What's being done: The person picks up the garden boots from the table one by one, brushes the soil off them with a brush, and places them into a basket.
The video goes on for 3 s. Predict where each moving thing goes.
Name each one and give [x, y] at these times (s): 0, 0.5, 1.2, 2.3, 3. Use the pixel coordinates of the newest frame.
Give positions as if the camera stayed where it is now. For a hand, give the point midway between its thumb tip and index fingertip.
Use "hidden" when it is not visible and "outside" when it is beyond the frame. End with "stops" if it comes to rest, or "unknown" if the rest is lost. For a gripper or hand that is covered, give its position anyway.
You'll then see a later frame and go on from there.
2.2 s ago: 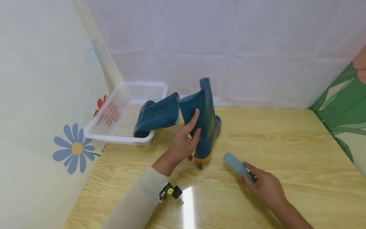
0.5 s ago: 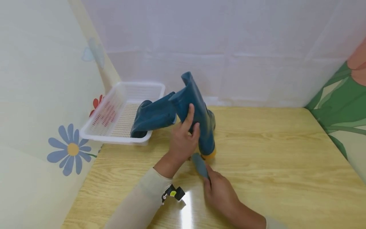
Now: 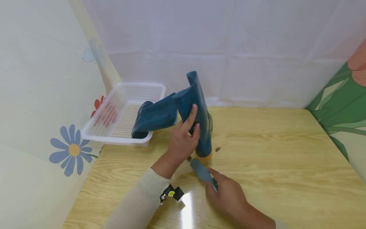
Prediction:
blue rubber boot with yellow sole: [198, 117] [203, 117] [199, 107] [185, 93] [176, 82]
light blue brush: [202, 172] [222, 166] [234, 159] stops
left hand: [191, 117] [190, 114] [183, 106] [164, 91] [152, 78]
right hand: [202, 175] [219, 169] [231, 161] stops

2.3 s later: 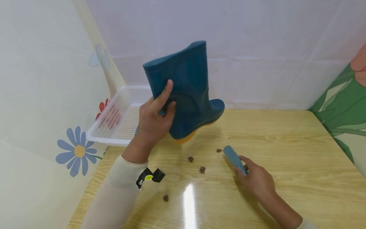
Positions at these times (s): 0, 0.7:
blue rubber boot with yellow sole: [186, 95] [177, 85]
left hand: [166, 93] [154, 81]

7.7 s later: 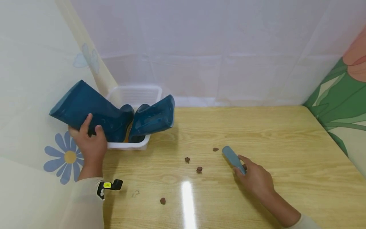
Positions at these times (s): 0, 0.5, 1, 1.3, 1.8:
light blue brush: [233, 159] [235, 159] [241, 159] [245, 159] [244, 162]
left hand: [88, 119] [83, 125] [113, 136] [149, 152] [169, 167]
right hand: [231, 162] [232, 161] [238, 161] [242, 161] [242, 165]

